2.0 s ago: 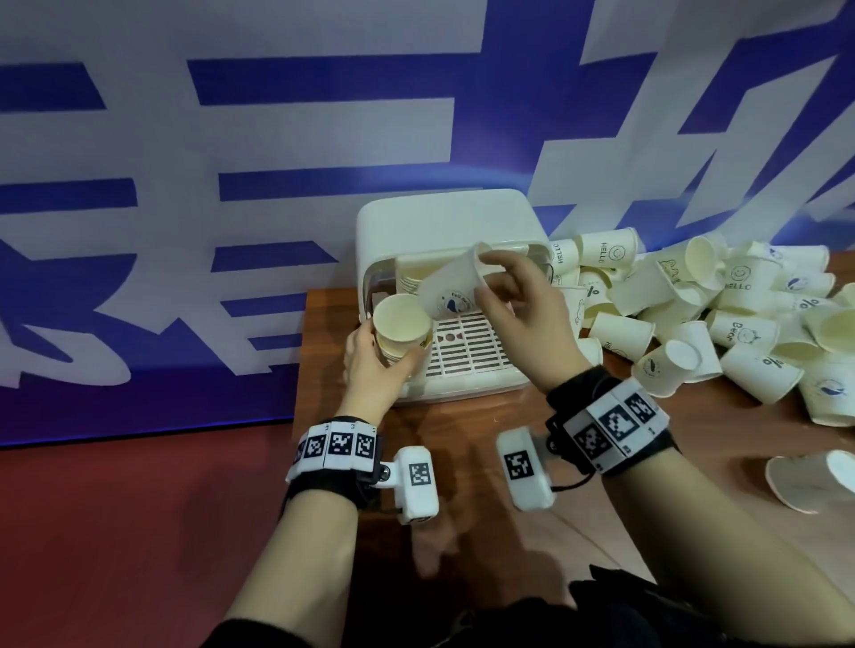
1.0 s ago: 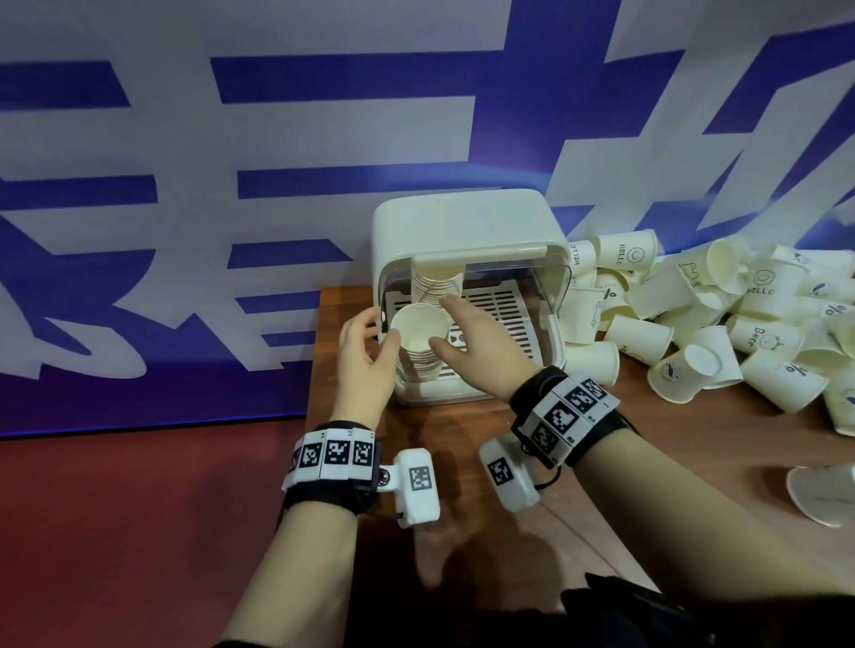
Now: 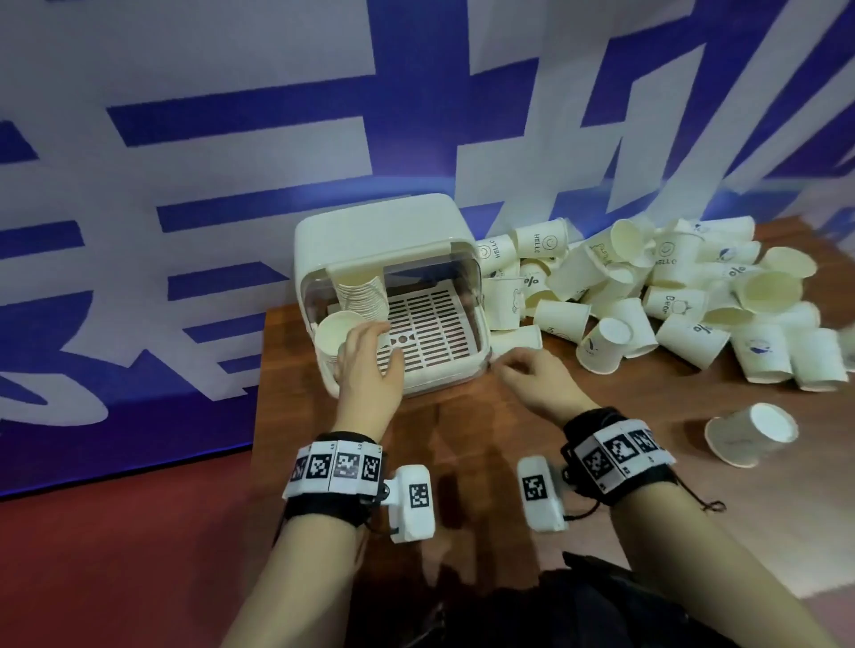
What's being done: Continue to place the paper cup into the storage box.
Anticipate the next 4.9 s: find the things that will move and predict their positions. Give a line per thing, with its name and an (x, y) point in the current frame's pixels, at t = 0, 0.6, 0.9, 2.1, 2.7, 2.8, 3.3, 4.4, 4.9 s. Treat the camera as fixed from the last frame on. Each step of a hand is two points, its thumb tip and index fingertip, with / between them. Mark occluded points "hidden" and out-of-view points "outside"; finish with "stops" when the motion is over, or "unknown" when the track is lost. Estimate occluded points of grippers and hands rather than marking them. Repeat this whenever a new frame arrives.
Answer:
paper cup with percent sign: (692, 341) (692, 341) (692, 341) (703, 353) (719, 327) (729, 315) (724, 307) (510, 340) (395, 316)
paper cup with blue logo: (761, 353) (761, 353) (761, 353) (734, 355) (764, 339) (776, 329) (777, 300) (566, 321) (457, 294)
left hand: (394, 348)/(389, 323) (586, 358)/(579, 332) (634, 351)/(624, 327) (692, 359)/(721, 327) (734, 346)/(718, 301) (746, 331)/(721, 284) (761, 321)/(700, 275) (529, 352)/(479, 299) (416, 324)/(369, 283)
right hand: (494, 364)/(489, 370) (693, 364)/(689, 372) (772, 356)/(769, 362) (752, 362)/(754, 318) (774, 349)/(793, 309) (778, 339)/(810, 302) (805, 316)/(813, 321) (572, 330)/(592, 337) (463, 304)/(476, 308)

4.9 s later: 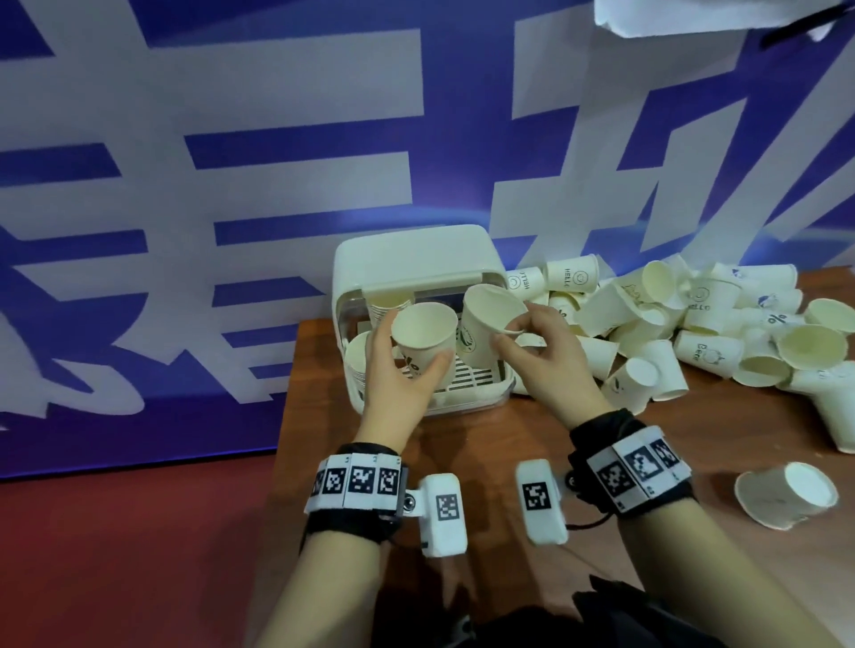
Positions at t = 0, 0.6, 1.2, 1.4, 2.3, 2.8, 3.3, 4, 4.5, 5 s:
stack of nested paper cups: (359, 361) (359, 361) (359, 361) (359, 361) (359, 361) (379, 364) (386, 365) (450, 336) (443, 326) (439, 326)
stack of nested paper cups: (387, 305) (387, 305) (387, 305) (387, 305) (387, 305) (387, 305) (387, 305) (394, 324) stops
paper cup with percent sign: (425, 341) (350, 326) (366, 346) (369, 350) hidden hidden hidden hidden hidden hidden
paper cup with blue logo: (486, 325) (422, 312) (410, 297) (393, 294) (364, 342) (370, 346) (377, 349) (447, 319) hidden hidden
left hand: (445, 351)/(403, 308) (375, 338)/(329, 310) (386, 358)/(347, 328) (388, 363)/(349, 329) (333, 343)/(328, 325) (350, 354)/(344, 338) (358, 354)/(355, 352) (409, 338)/(360, 320) (408, 338)/(374, 319) (405, 338)/(377, 321)
right hand: (492, 335)/(505, 340) (430, 324)/(439, 327) (418, 316)/(424, 314) (403, 314)/(410, 314) (372, 355)/(376, 337) (378, 355)/(388, 321) (372, 395)/(389, 343) (435, 356)/(455, 319) (425, 339)/(448, 309) (424, 335)/(446, 309)

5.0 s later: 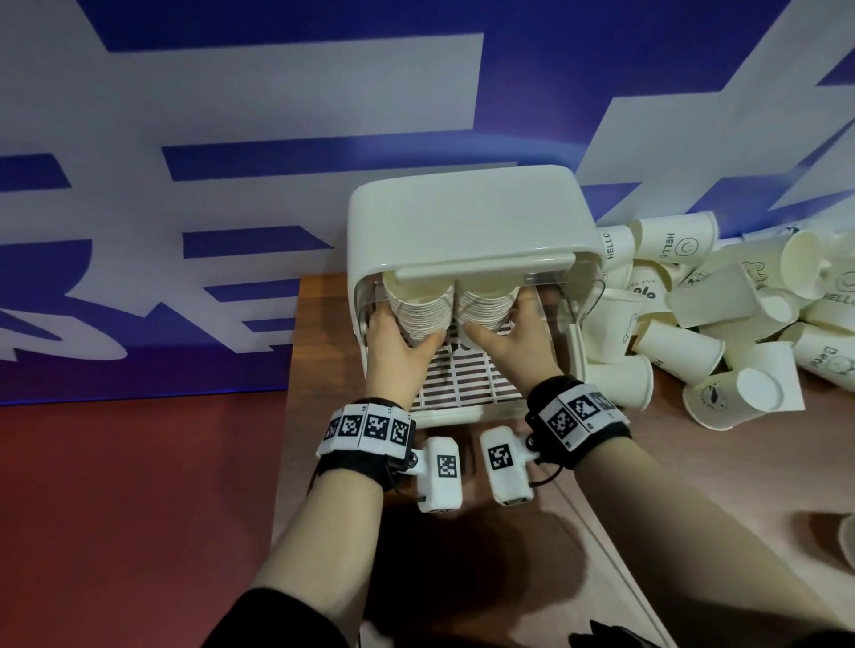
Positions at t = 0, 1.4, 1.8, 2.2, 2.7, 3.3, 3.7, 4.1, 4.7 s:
paper cup with blue logo: (847, 541) (847, 541) (847, 541) (847, 541) (847, 541) outside (850, 505) (817, 481) (764, 422)
left hand: (444, 325)/(405, 297) (520, 400)/(471, 359) (707, 464)/(672, 428) outside outside outside outside outside/(851, 447) (817, 487)/(750, 404)
right hand: (471, 324)/(500, 286) (626, 424)/(643, 385) (814, 492)/(812, 493) outside outside outside outside outside outside

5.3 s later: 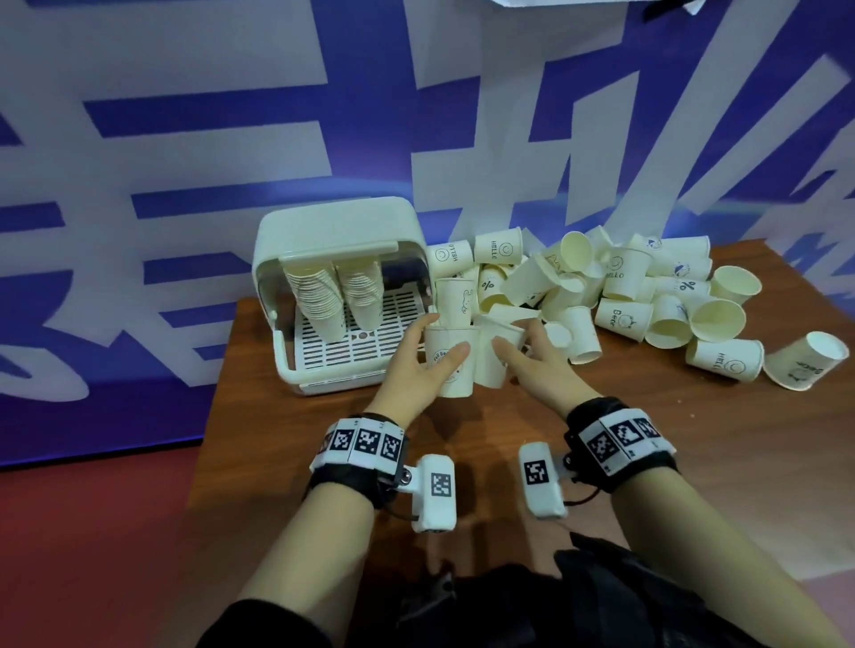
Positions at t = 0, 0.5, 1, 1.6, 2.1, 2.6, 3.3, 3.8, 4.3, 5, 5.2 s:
paper cup with blue logo: (450, 359) (360, 321) (359, 321) (369, 331) (373, 340) stops
white paper cup: (494, 350) (418, 316) (410, 299) (389, 296) (371, 307) (370, 327) stops
left hand: (465, 344)/(440, 312) (372, 317)/(334, 286) (373, 327)/(346, 299) (384, 342)/(367, 308) (341, 314)/(342, 299) (350, 325)/(352, 310) (352, 320)/(339, 304) (423, 319)/(409, 299) (540, 320)/(531, 305) (680, 312)/(669, 308) (693, 309)/(680, 298)
right hand: (495, 338)/(505, 333) (419, 305)/(439, 290) (409, 296)/(430, 276) (389, 307)/(407, 281) (368, 316)/(386, 288) (373, 336)/(380, 308) (418, 328)/(425, 313) (531, 336)/(535, 325) (653, 339)/(650, 331) (775, 363)/(773, 355) (766, 361)/(768, 351)

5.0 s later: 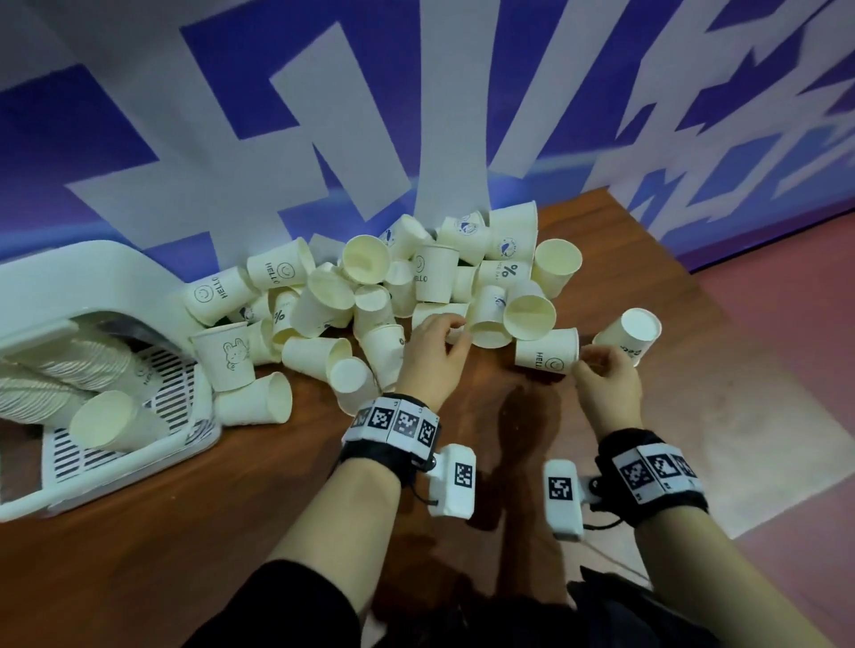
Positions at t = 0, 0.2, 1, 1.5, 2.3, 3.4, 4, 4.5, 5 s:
white paper cup: (528, 313) (528, 313) (525, 313) (482, 335) (261, 425) outside (33, 434) (36, 455) (36, 455)
HELLO smiley paper cup: (548, 351) (548, 351) (544, 352) (521, 357) (359, 398) (135, 420) (90, 382) (55, 403) (86, 407)
left hand: (467, 329)/(463, 320) (489, 316)/(482, 300) (513, 290)/(518, 282) (461, 317)/(465, 310) (229, 406)/(239, 397) outside (21, 423)/(32, 425) (40, 409)/(61, 415) (25, 405)/(51, 400)
right hand: (579, 365)/(579, 353) (576, 358)/(583, 341) (564, 354)/(563, 349) (543, 355)/(540, 354) (370, 395)/(364, 394) (123, 424)/(118, 424) (83, 409)/(75, 403) (48, 430)/(55, 420) (70, 437)/(89, 432)

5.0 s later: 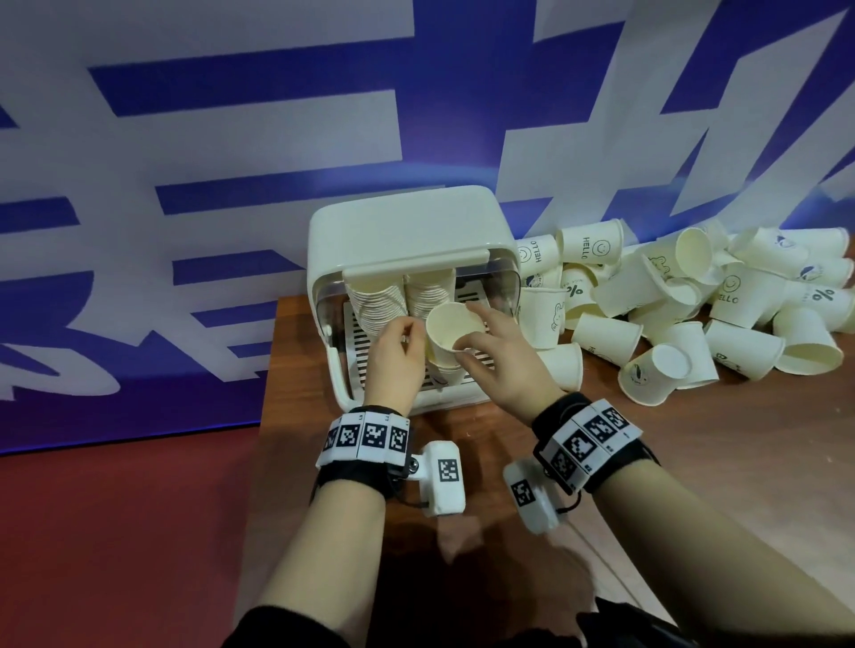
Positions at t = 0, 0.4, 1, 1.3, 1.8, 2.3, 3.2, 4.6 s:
paper cup with rabbit drawing: (541, 315) (541, 315) (541, 315) (541, 315) (541, 315) (555, 307) (558, 293) (438, 325)
white paper cup: (631, 283) (631, 283) (631, 283) (631, 283) (631, 283) (626, 286) (627, 294) (527, 312)
left hand: (417, 319)/(422, 320) (421, 340)/(424, 328) (430, 326)/(414, 307) (506, 330)/(496, 307) (566, 310)/(556, 296) (564, 306)/(550, 283) (572, 322)/(567, 320) (446, 346)/(444, 344)
right hand: (459, 357)/(459, 357) (452, 366)/(457, 357) (524, 369)/(521, 368) (614, 377)/(607, 376) (680, 302)/(673, 299) (665, 286)/(661, 272) (667, 297)/(657, 288) (554, 329)/(550, 322)

